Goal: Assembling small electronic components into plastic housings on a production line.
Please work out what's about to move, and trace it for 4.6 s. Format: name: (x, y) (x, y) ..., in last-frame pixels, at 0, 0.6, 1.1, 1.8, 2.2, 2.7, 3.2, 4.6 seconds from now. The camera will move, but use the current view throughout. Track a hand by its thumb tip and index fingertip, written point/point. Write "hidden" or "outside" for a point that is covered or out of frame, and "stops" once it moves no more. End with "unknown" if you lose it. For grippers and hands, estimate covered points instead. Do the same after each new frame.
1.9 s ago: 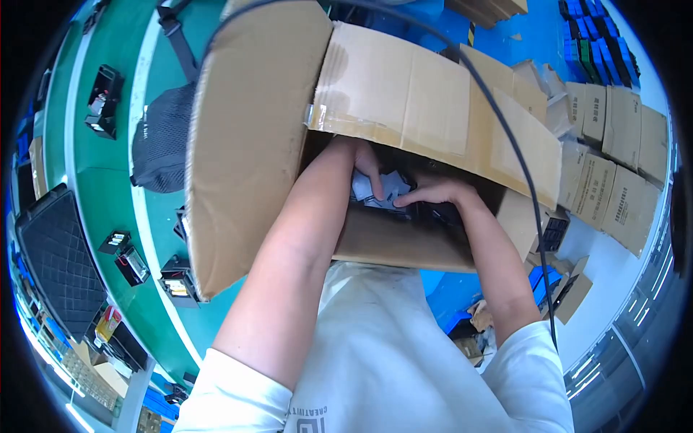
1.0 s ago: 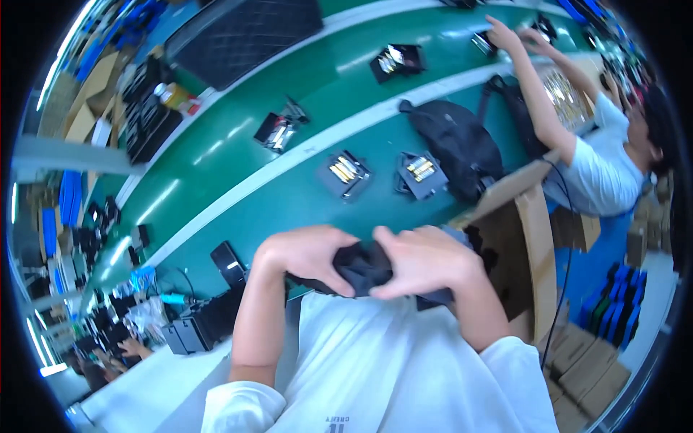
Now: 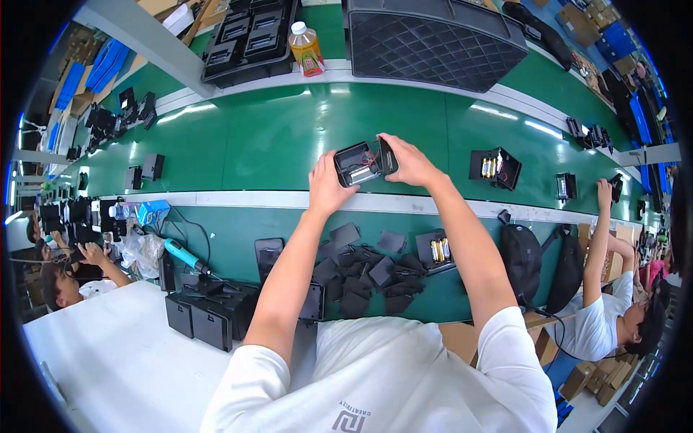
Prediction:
black plastic battery housing: (363, 162) (377, 257) (381, 279) (350, 294) (355, 291) (374, 312) (369, 281) (244, 187)
black plastic battery housing: (495, 168) (495, 168) (495, 168) (495, 168) (495, 168) (495, 168) (495, 168) (360, 196)
black battery cover: hidden hidden hidden hidden (374, 286) (370, 308) (370, 282) hidden
left hand: (359, 191)/(340, 149) (390, 286)/(361, 240) (393, 313)/(365, 262) (336, 295)/(334, 280) (340, 291)/(345, 275) (363, 315)/(364, 287) (362, 288)/(352, 252) (330, 208)/(335, 191)
right hand: (393, 178)/(385, 132) (389, 275)/(400, 230) (384, 313)/(399, 254) (391, 228)/(386, 214) (383, 296)/(372, 291) (389, 325)/(369, 321) (379, 280)/(381, 237) (364, 220)/(377, 190)

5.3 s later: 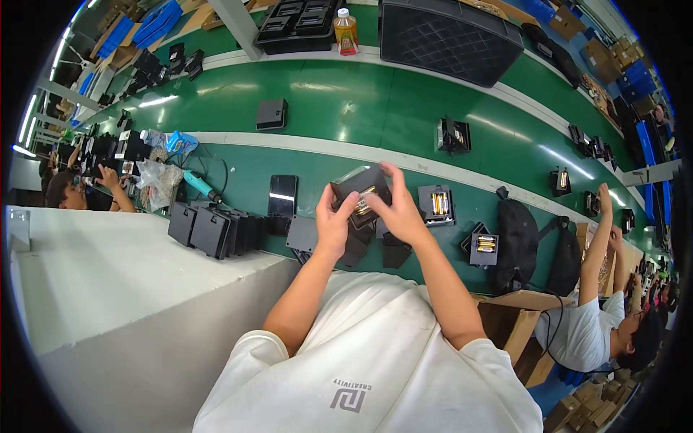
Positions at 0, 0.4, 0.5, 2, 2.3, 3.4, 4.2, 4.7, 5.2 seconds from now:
black plastic battery housing: (363, 196) (323, 199) (328, 199) (330, 116) (227, 100) stops
black plastic battery housing: (454, 135) (454, 135) (454, 135) (381, 121) (375, 116) (387, 180) (363, 212) (320, 223) (355, 208)
black battery cover: hidden hidden hidden hidden hidden hidden hidden (354, 185) (364, 215)
left hand: (351, 196)/(345, 182) (307, 191)/(312, 188) (307, 190)/(314, 188) (327, 122)/(321, 122) (321, 121)/(309, 118) (366, 193)/(363, 172) (354, 216)/(353, 202) (309, 227)/(314, 220) (341, 211)/(347, 200)
right hand: (368, 200)/(380, 169) (382, 210)/(379, 192) (382, 212)/(379, 194) (390, 129)/(388, 95) (379, 139)/(372, 104) (383, 204)/(391, 151) (382, 219)/(382, 183) (363, 186)/(352, 173) (380, 229)/(373, 218)

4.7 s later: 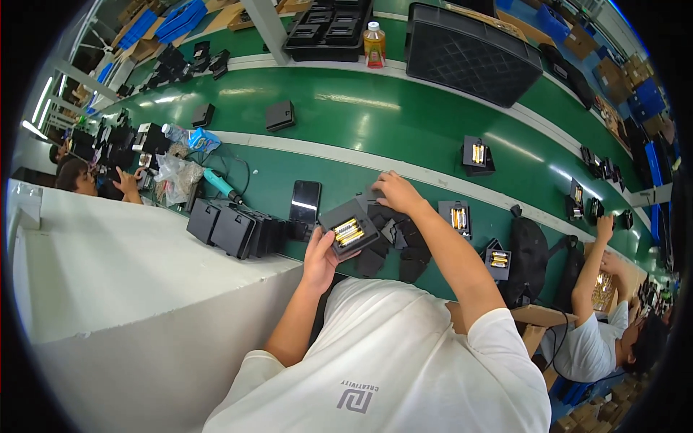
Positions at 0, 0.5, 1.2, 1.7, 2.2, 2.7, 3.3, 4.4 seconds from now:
black plastic battery housing: (349, 228) (390, 213) (402, 203) (388, 154) (286, 100) stops
black plastic battery housing: (476, 156) (476, 156) (476, 156) (476, 156) (406, 130) (416, 183) (397, 211) (414, 220)
black battery cover: (374, 195) (389, 224) (392, 223) (383, 176) hidden hidden hidden hidden
left hand: (332, 233)/(337, 226) (366, 219)/(371, 209) (381, 225)/(380, 206) (373, 165)/(371, 159) (366, 135)/(366, 133) (398, 200)/(394, 182) (379, 208)/(382, 199) (385, 227)/(397, 209)
right hand: (383, 196)/(373, 183) (403, 238)/(398, 227) (405, 234)/(402, 211) (407, 174)/(426, 149) (395, 155)/(410, 118) (407, 213)/(431, 183) (403, 214)/(408, 195) (424, 245)/(411, 234)

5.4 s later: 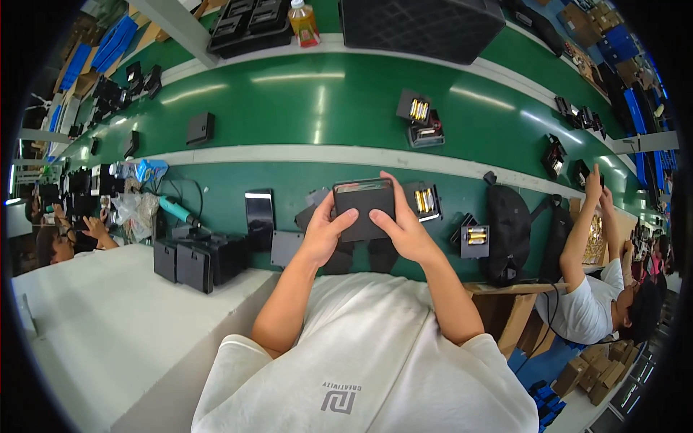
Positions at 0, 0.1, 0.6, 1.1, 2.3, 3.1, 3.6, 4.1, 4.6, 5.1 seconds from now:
black plastic battery housing: (363, 208) (367, 173) (145, 208) stops
black plastic battery housing: (420, 119) (420, 119) (397, 112) (373, 191) (362, 235) (349, 260) (301, 233) (355, 243) (371, 255) (374, 206)
black battery cover: (363, 219) (361, 200) hidden hidden hidden hidden hidden hidden hidden hidden
black battery cover: hidden hidden hidden hidden hidden hidden (356, 206) (364, 238) (366, 250) (368, 213)
left hand: (355, 212)/(354, 187) (350, 185)/(349, 166) (321, 119)/(298, 108) (368, 202)/(361, 186) (358, 233)/(343, 205) (339, 257)/(338, 243) (292, 235)/(290, 221) (334, 227)/(343, 213) (357, 253)/(360, 222) (358, 209)/(354, 181)
right hand: (372, 220)/(383, 172) (378, 191)/(393, 147) (388, 124)/(407, 97) (380, 206)/(395, 156) (367, 269)/(379, 204) (360, 236)/(358, 217) (361, 201)/(363, 192) (388, 249)/(385, 237) (388, 269)/(379, 253) (390, 204)/(404, 160)

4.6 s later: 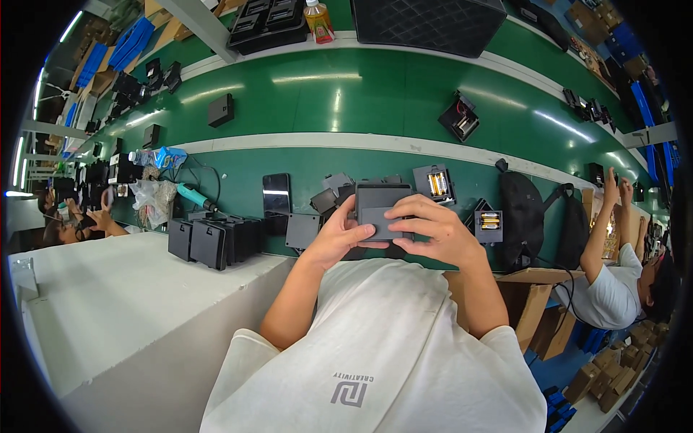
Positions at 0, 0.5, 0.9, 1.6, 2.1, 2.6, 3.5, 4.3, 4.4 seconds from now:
black plastic battery housing: (382, 212) (391, 166) (351, 105) (207, 109) stops
black plastic battery housing: (459, 116) (459, 116) (425, 111) (380, 218) (385, 277) (413, 209) (407, 215) (393, 224) (392, 221)
black battery cover: (379, 222) (381, 191) hidden hidden hidden hidden hidden hidden hidden
left hand: (370, 228)/(373, 199) (371, 187)/(367, 162) (338, 115)/(329, 110) (359, 179)/(387, 195) (377, 206)/(391, 211) (384, 195)/(385, 172) (380, 206)/(379, 178) (363, 219)/(369, 196) (365, 219)/(369, 194)
right hand: (401, 243)/(392, 224) (402, 182)/(415, 141) (425, 113)/(433, 96) (415, 229)/(400, 199) (411, 236)/(376, 221) (420, 242)/(419, 178) (394, 211)/(407, 178) (399, 256)/(397, 244) (405, 258)/(401, 246)

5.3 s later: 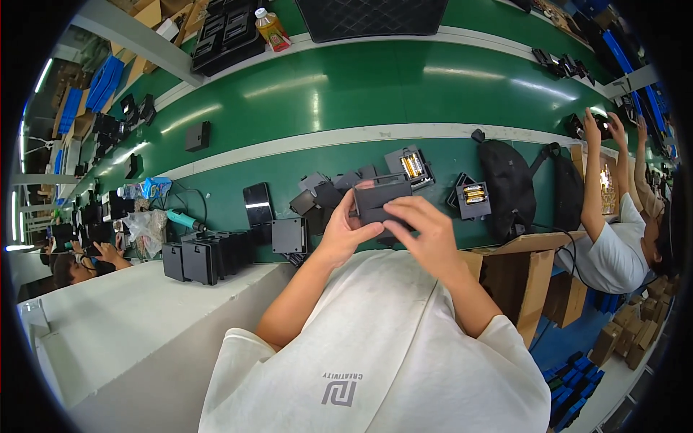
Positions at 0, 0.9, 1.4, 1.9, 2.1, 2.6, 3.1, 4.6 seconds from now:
black plastic battery housing: (383, 202) (337, 112) (310, 113) stops
black plastic battery housing: (410, 168) (411, 162) (372, 209) (373, 190) (375, 196) (365, 201) (366, 206) (382, 206)
left hand: (376, 230)/(372, 188) (330, 125)/(316, 120) (363, 171)/(376, 176) (355, 200)/(347, 192) (355, 201)/(348, 193) (358, 212)/(344, 207) (350, 209)/(340, 210) (369, 203)/(348, 202)
right hand: (397, 222)/(391, 207) (410, 187)/(414, 165) (397, 228)/(388, 203) (388, 212)/(400, 181) (384, 220)/(386, 175) (381, 228)/(361, 188) (397, 217)/(396, 195) (393, 218)/(412, 180)

